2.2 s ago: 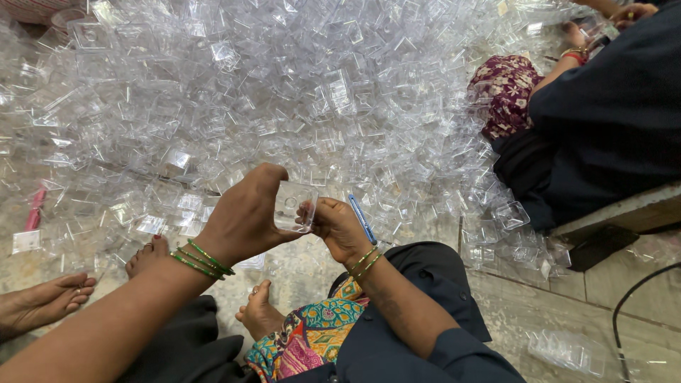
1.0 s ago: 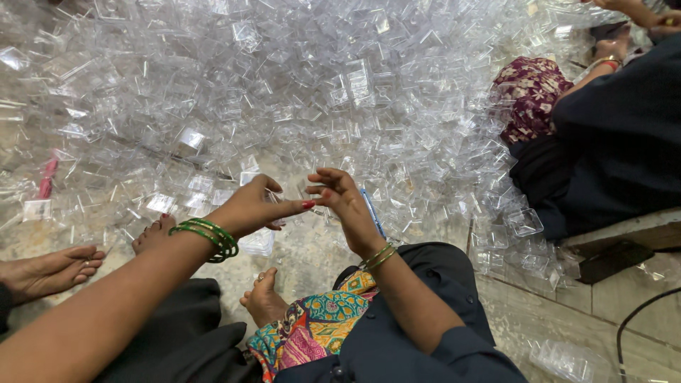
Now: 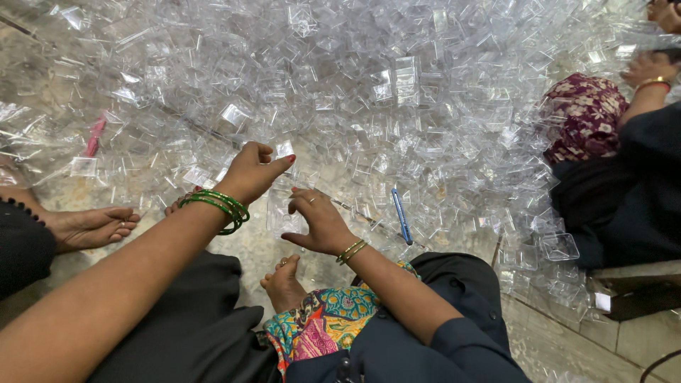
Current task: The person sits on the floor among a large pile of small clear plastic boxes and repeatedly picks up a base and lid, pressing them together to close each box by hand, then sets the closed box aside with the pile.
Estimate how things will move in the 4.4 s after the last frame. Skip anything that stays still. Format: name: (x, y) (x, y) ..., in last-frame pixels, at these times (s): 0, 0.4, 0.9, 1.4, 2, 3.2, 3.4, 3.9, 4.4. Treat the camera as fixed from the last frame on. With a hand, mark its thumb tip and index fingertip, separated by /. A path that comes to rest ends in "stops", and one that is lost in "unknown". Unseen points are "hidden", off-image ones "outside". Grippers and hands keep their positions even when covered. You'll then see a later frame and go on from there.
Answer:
stack of clear plastic boxes: (285, 224) (285, 224) (304, 203) (308, 197) (301, 202) (346, 163) (312, 245) outside outside
left hand: (291, 161)/(267, 152) (287, 168)/(263, 155) (288, 180)/(265, 167) (303, 176)/(305, 196) (293, 180)/(296, 196) (349, 204)/(349, 54) (339, 251)/(307, 48) (236, 262)/outside (214, 368)/(115, 374)
right hand: (286, 237)/(294, 210) (291, 250)/(305, 188) (302, 219)/(319, 182) (321, 198)/(330, 164) (317, 197)/(320, 176) (357, 183)/(365, 95) (347, 191)/(345, 71) (305, 176)/(302, 70) (371, 152)/(372, 134)

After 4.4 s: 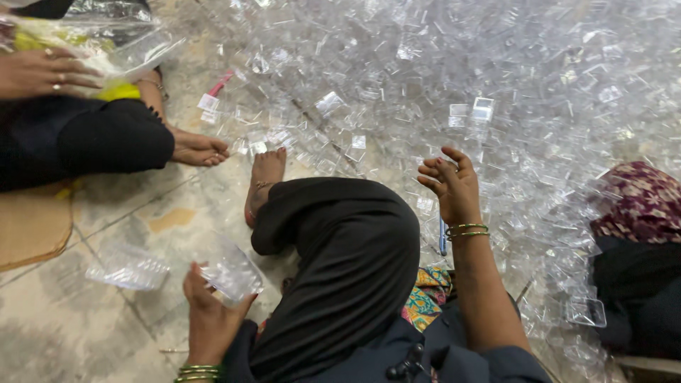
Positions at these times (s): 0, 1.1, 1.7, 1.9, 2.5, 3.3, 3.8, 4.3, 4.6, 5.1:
small clear plastic box: hidden hidden hidden hidden (399, 186) (389, 182) (378, 179) (367, 165) (330, 211) (312, 216)
clear plastic lid: hidden hidden hidden hidden (385, 173) (378, 161) (373, 181) (364, 168) (329, 213) hidden
left hand: (253, 294)/(190, 260) (211, 225)/(167, 209) (346, 99)/(343, 68) (380, 147)/(384, 123) (403, 172)/(382, 166) (381, 164)/(386, 158) (378, 199)/(381, 171) (367, 174)/(357, 155) (351, 140)/(331, 149) (343, 148)/(331, 164)
right hand: (441, 161)/(444, 148) (428, 193)/(446, 182) (420, 174)/(449, 150) (386, 178)/(403, 163) (391, 195)/(384, 205) (387, 196)/(382, 186) (372, 208)/(367, 194) (367, 189)/(368, 181) (324, 220)/(328, 203) (353, 196)/(347, 188)

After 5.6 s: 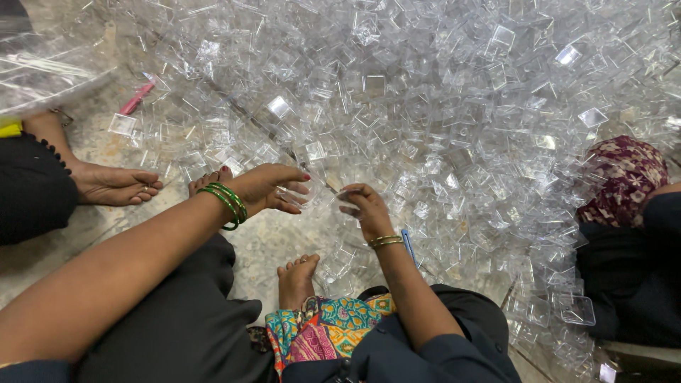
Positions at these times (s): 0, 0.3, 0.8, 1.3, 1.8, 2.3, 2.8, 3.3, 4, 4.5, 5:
small clear plastic box: (349, 200) (349, 203) (372, 205) (411, 205) (370, 211) (354, 194) (363, 194) (364, 194) (361, 195) (356, 195) (357, 191)
left hand: (303, 177)/(307, 179) (300, 207)/(296, 184) (291, 243)/(291, 209) (287, 242)/(302, 209) (375, 230)/(389, 201) (366, 185)/(345, 166) (380, 203)/(353, 168) (376, 199)/(346, 166) (368, 184)/(342, 176) (363, 176)/(341, 172) (364, 171)/(337, 165)
right hand: (351, 196)/(348, 191) (349, 194)/(344, 188) (385, 200)/(377, 184) (415, 205)/(406, 185) (374, 211)/(372, 205) (374, 198)/(368, 194) (369, 201)/(368, 198) (368, 205)/(368, 196) (371, 197)/(364, 196) (352, 208)/(364, 195) (359, 204)/(368, 190)

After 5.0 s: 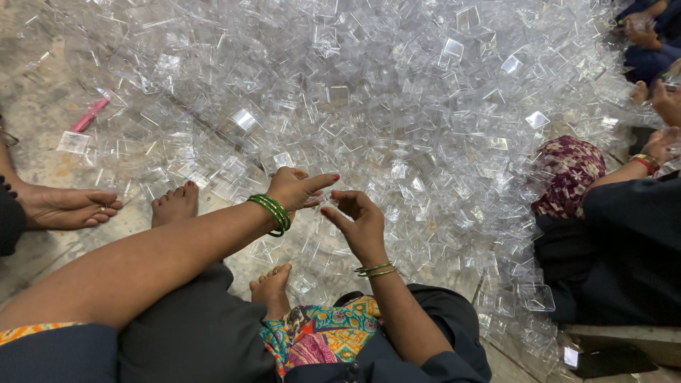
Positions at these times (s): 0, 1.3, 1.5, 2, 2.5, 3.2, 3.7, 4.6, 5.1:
small clear plastic box: (327, 198) (331, 206) (332, 206) (299, 228) (273, 251) hidden hidden hidden hidden
small clear plastic box: hidden hidden hidden hidden hidden (345, 203) (327, 197) (327, 194) (337, 198)
left hand: (332, 178)/(306, 174) (338, 206)/(312, 192) (324, 185)/(322, 186) (297, 163)/(295, 169) (286, 169)/(288, 170) (307, 181)/(296, 178) (320, 213)/(318, 188) (304, 181)/(313, 182) (314, 203)/(321, 201)
right hand: (329, 210)/(337, 196) (328, 223)/(332, 185) (329, 225)/(335, 180) (289, 244)/(304, 209) (275, 268)/(284, 224) (354, 192)/(347, 198) (338, 204)/(329, 210) (346, 197)/(340, 198) (361, 194)/(353, 200)

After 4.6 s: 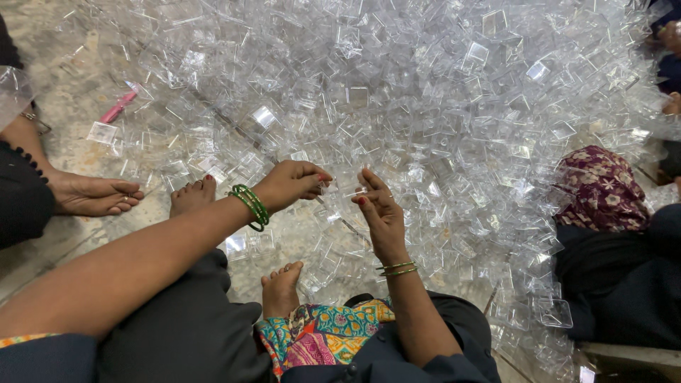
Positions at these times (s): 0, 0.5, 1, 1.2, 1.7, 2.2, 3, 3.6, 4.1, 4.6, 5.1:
small clear plastic box: (343, 195) (353, 199) (351, 202) (358, 195) (349, 198) (347, 193) (372, 188) (357, 194) (326, 192) (300, 184) (251, 234)
left hand: (321, 180)/(329, 182) (330, 203)/(337, 201) (336, 197)/(331, 201) (334, 198)/(331, 201) (332, 197)/(329, 202) (328, 199)/(321, 198) (300, 143)/(291, 145) (337, 188)/(338, 187) (310, 166)/(307, 181) (295, 166)/(292, 166) (279, 167)/(269, 157)
right hand: (362, 199)/(356, 200) (378, 196)/(369, 202) (378, 199)/(370, 207) (377, 198)/(369, 206) (370, 201)/(363, 205) (352, 208)/(355, 209) (374, 195)/(376, 198) (362, 202)/(362, 203) (335, 208)/(337, 211) (307, 202)/(307, 183) (260, 253)/(229, 235)

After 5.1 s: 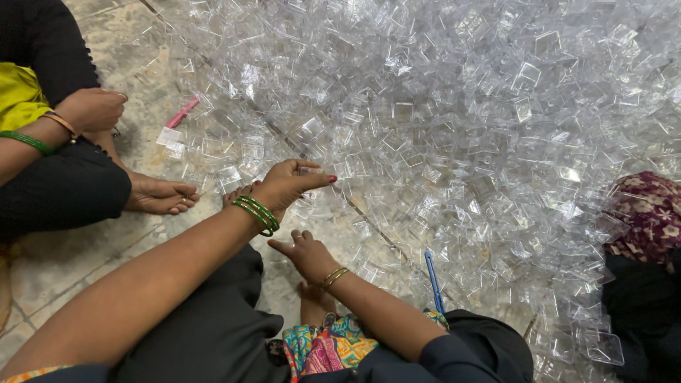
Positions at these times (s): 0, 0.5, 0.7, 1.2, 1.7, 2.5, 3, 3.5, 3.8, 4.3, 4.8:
small clear plastic box: (289, 240) (313, 242) (317, 246) (323, 247) hidden hidden hidden hidden hidden hidden hidden
small clear plastic box: (316, 176) (337, 175) (342, 183) (355, 208) (325, 239) (320, 241) (312, 248) (325, 249) (314, 246) (314, 246) (317, 257)
left hand: (329, 178)/(316, 167) (347, 197)/(338, 159) (351, 206)/(347, 165) (353, 230)/(354, 179) (354, 207)/(332, 155) (345, 201)/(332, 167) (341, 195)/(327, 166) (342, 195)/(332, 171) (341, 194)/(332, 172) (336, 193)/(328, 172) (342, 191)/(333, 170)
right hand: (297, 259)/(271, 240) (315, 259)/(327, 228) (319, 264)/(331, 231) (347, 233)/(371, 185) (314, 256)/(331, 220) (323, 238)/(341, 193) (308, 267)/(301, 240) (329, 255)/(343, 223) (332, 249)/(345, 205) (318, 243)/(324, 205) (311, 275)/(308, 255)

